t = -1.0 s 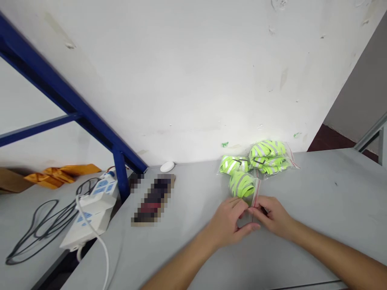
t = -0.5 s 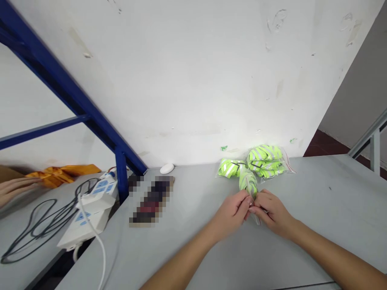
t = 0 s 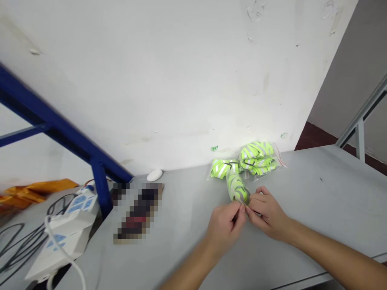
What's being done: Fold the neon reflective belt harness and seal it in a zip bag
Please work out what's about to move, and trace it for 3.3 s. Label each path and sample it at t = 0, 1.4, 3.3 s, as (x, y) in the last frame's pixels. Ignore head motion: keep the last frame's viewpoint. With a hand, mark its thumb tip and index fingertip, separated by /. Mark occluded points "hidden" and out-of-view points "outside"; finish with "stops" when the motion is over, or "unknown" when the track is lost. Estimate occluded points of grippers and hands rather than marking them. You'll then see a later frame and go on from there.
zip bag with neon reflective harness: (238, 191) (243, 189) (250, 198)
left hand: (242, 207)/(237, 222) (235, 209)/(231, 227) (251, 219)/(243, 186)
right hand: (249, 207)/(259, 219) (266, 181)/(270, 190) unknown

